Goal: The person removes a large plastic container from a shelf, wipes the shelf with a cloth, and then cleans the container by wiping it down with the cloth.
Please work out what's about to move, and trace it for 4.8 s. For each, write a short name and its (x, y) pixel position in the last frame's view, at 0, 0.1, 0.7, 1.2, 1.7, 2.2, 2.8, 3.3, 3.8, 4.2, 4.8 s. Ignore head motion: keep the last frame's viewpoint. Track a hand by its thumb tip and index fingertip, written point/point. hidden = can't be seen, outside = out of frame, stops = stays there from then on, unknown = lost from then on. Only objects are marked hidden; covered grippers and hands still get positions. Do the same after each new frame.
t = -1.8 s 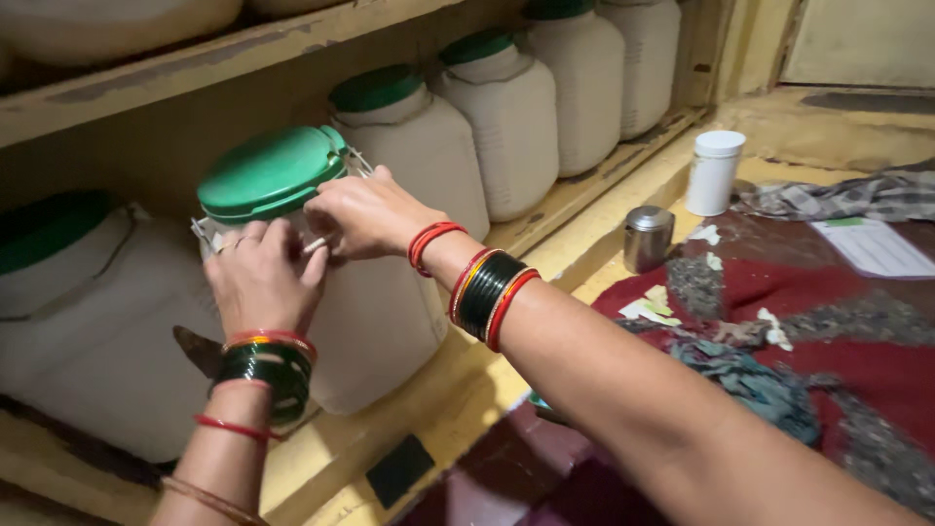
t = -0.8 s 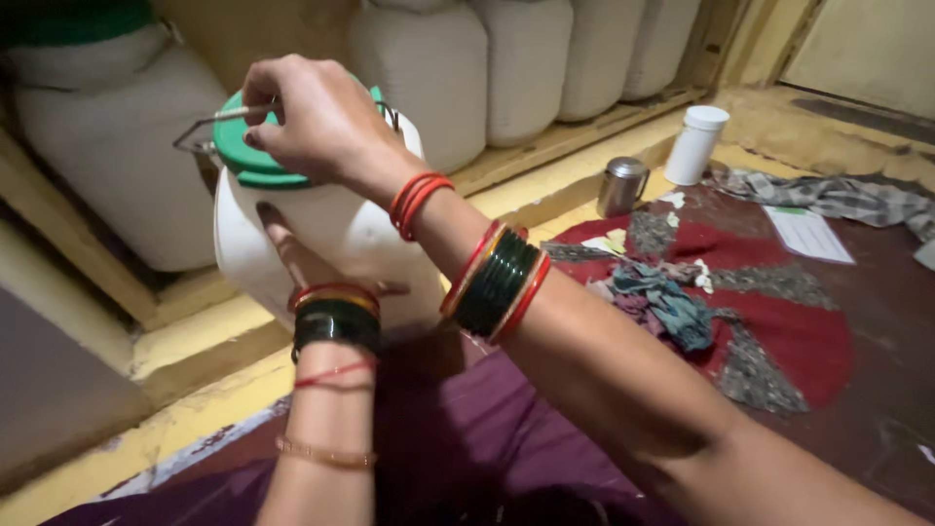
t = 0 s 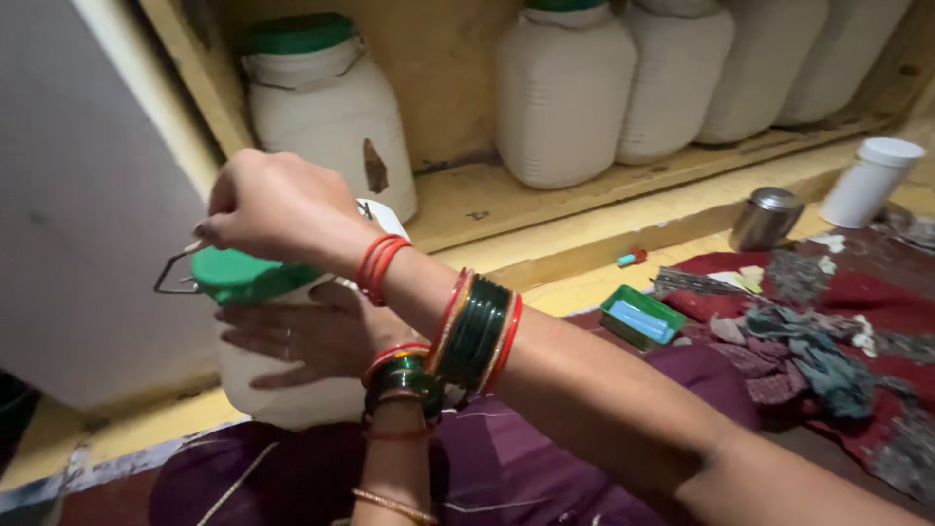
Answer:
white plastic container with bright green lid: (299, 321) (287, 324) (310, 307) (325, 320) (345, 300) (287, 304) (150, 342) (246, 393) hidden hidden hidden
left hand: (309, 263)/(231, 308) (296, 249)/(214, 294) (284, 285)/(238, 288) (275, 208)/(251, 194) (335, 211)/(322, 207) (471, 260)/(436, 221) (340, 294)/(301, 273) (441, 291)/(435, 294) (630, 278)/(621, 277) (690, 289)/(690, 282) (734, 307)/(731, 291)
right hand: (206, 235)/(223, 225) (212, 226)/(229, 225) (255, 234)/(281, 245) (284, 193)/(283, 168) (338, 194)/(333, 165) (429, 296)/(409, 297) (311, 353)/(299, 362) (436, 303)/(424, 305) (618, 291)/(612, 284) (694, 304)/(713, 289) (761, 303)/(781, 300)

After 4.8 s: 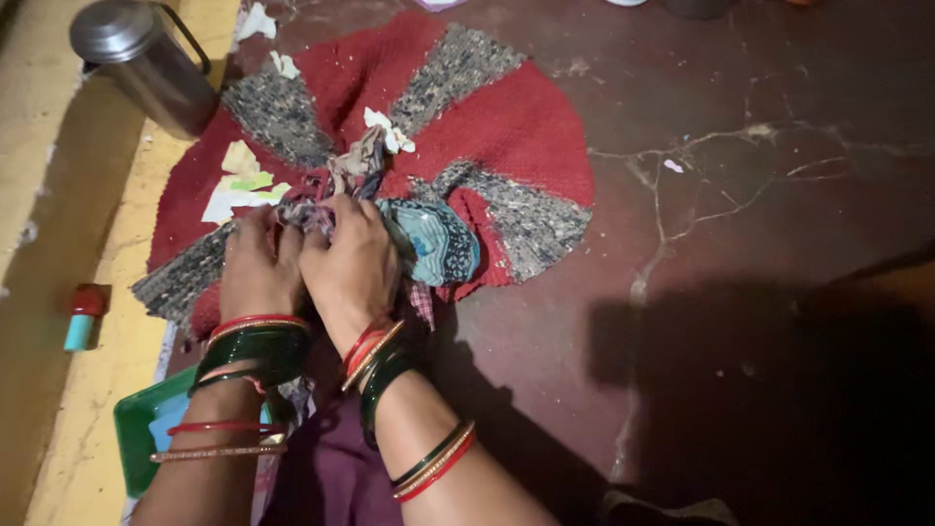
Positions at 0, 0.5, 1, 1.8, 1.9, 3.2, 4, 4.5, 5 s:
teal patterned rag: (416, 241) outside hidden hidden hidden outside outside outside outside
maroon checked cloth: (416, 297) (404, 384) outside outside stops
left hand: (305, 236)/(281, 214) outside/(172, 290) outside outside unknown
right hand: (315, 230)/(327, 202) (76, 456)/outside unknown

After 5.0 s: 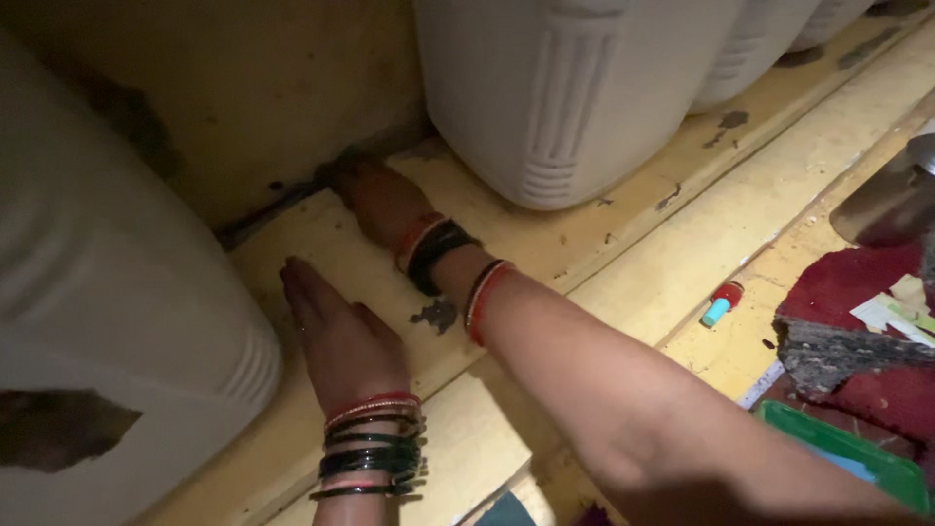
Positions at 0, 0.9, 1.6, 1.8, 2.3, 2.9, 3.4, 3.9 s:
teal patterned rag: (345, 169) (359, 167) (337, 267) (397, 271) (509, 257) (549, 256) (577, 263) (539, 289)
left hand: (357, 309)/(295, 260) (364, 320)/(296, 269) (389, 329)/(294, 276) (393, 330)/(326, 268) (503, 302)/(489, 248) (570, 280)/(546, 235) (549, 295)/(532, 262) (505, 307)/(498, 295)
right hand: (353, 195)/(325, 172) (371, 218)/(340, 184) (336, 271)/(332, 282) (413, 256)/(391, 249) (512, 292)/(500, 254) (582, 268)/(558, 252) (592, 285)/(567, 264) (537, 318)/(518, 286)

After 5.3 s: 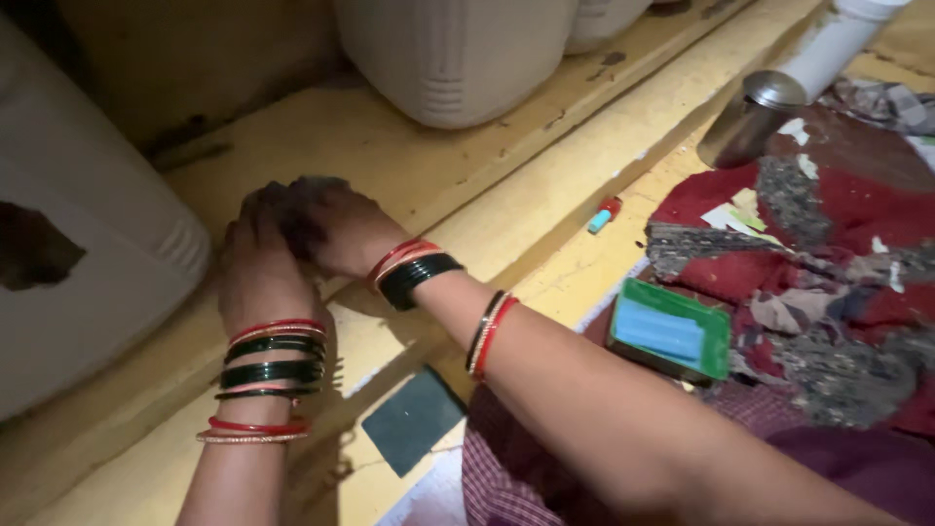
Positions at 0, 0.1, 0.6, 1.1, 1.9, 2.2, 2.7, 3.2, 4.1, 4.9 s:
teal patterned rag: (299, 212) (282, 211) (307, 307) (302, 262) (202, 223) (313, 270) (344, 246) (384, 195) (326, 81) (375, 235)
left hand: (293, 254)/(269, 194) (280, 256)/(257, 197) (291, 305)/(286, 272) (285, 307)/(254, 243) (285, 280)/(230, 243) (311, 286)/(286, 263) (347, 298)/(300, 243) (369, 282)/(309, 224) (336, 248)/(280, 209) (340, 240)/(323, 197)
right hand: (296, 226)/(273, 200) (281, 243)/(262, 210) (320, 327)/(294, 317) (331, 280)/(292, 259) (234, 238)/(206, 239) (323, 281)/(315, 282) (368, 266)/(350, 237) (357, 227)/(347, 193) (309, 127)/(304, 112) (391, 247)/(380, 214)

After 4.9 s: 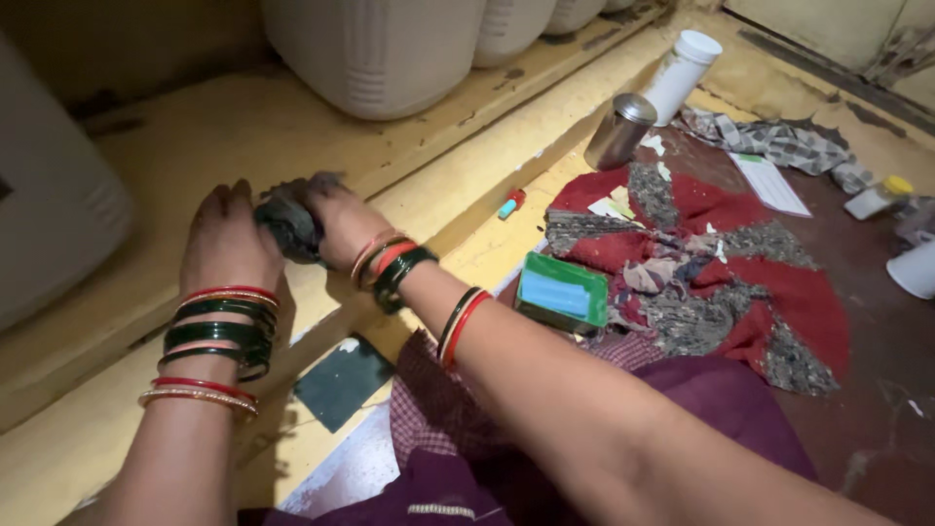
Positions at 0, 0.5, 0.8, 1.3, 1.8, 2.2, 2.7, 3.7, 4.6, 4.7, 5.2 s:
white green-lidded container with brown tape patch: (51, 190) (51, 190) (51, 190) outside outside outside outside outside outside outside outside
teal patterned rag: (292, 219) (216, 237) (112, 304) outside outside (86, 246) outside (66, 114) (196, 56) (181, 35) outside
left hand: (258, 220)/(239, 177) (145, 298)/(120, 253) (80, 340)/(6, 308) outside outside (75, 336)/outside outside (170, 179)/(42, 152) (321, 143)/(263, 93) (277, 123)/(207, 73) (132, 99)/outside
right hand: (309, 231)/(297, 200) (225, 216)/(202, 174) (91, 349)/(46, 322) outside outside (54, 197)/(65, 185) outside (97, 158)/(30, 82) (177, 113)/(170, 56) (176, 92)/(148, 25) (137, 4)/outside

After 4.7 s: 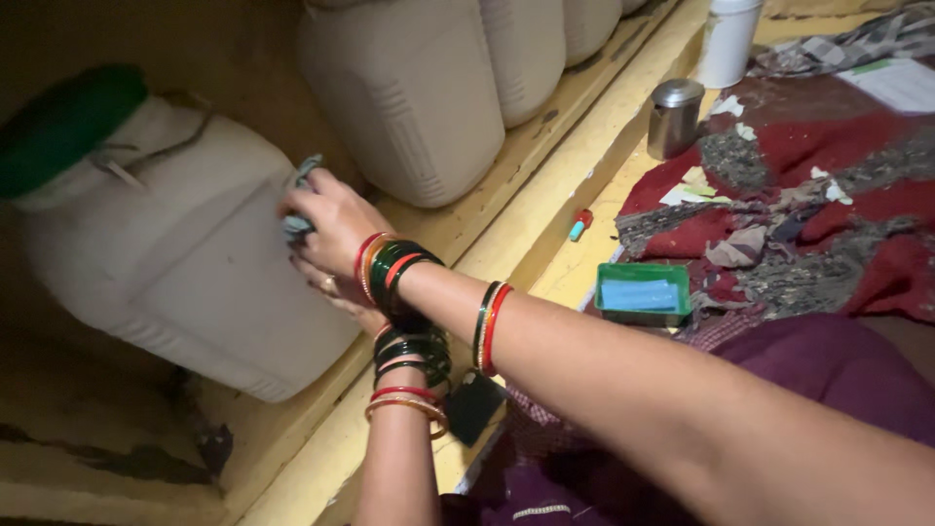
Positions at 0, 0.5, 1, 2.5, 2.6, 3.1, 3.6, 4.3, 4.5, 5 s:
white green-lidded container with brown tape patch: (190, 241) (195, 246) (226, 206) (270, 195) (275, 183) (308, 187) (307, 183) (312, 177) (311, 173) (325, 197)
teal patterned rag: (299, 209) (264, 177) (321, 132) (386, 116) (364, 82) (309, 68) (306, 56) (300, 97) (292, 107) (252, 52)
left hand: (365, 233)/(319, 221) (285, 251)/(236, 197) (330, 176)/(304, 121) (373, 143)/(341, 82) (374, 141)/(329, 76) (303, 124)/(225, 62) (288, 104)/(240, 67) (275, 128)/(239, 80) (278, 132)/(251, 88) (300, 100)/(193, 66)
right hand: (304, 239)/(284, 211) (275, 205)/(248, 169) (333, 145)/(310, 111) (399, 141)/(383, 90) (381, 111)/(369, 64) (339, 92)/(327, 62) (330, 81)/(306, 64) (331, 124)/(294, 99) (334, 139)/(294, 123) (265, 65)/(254, 56)

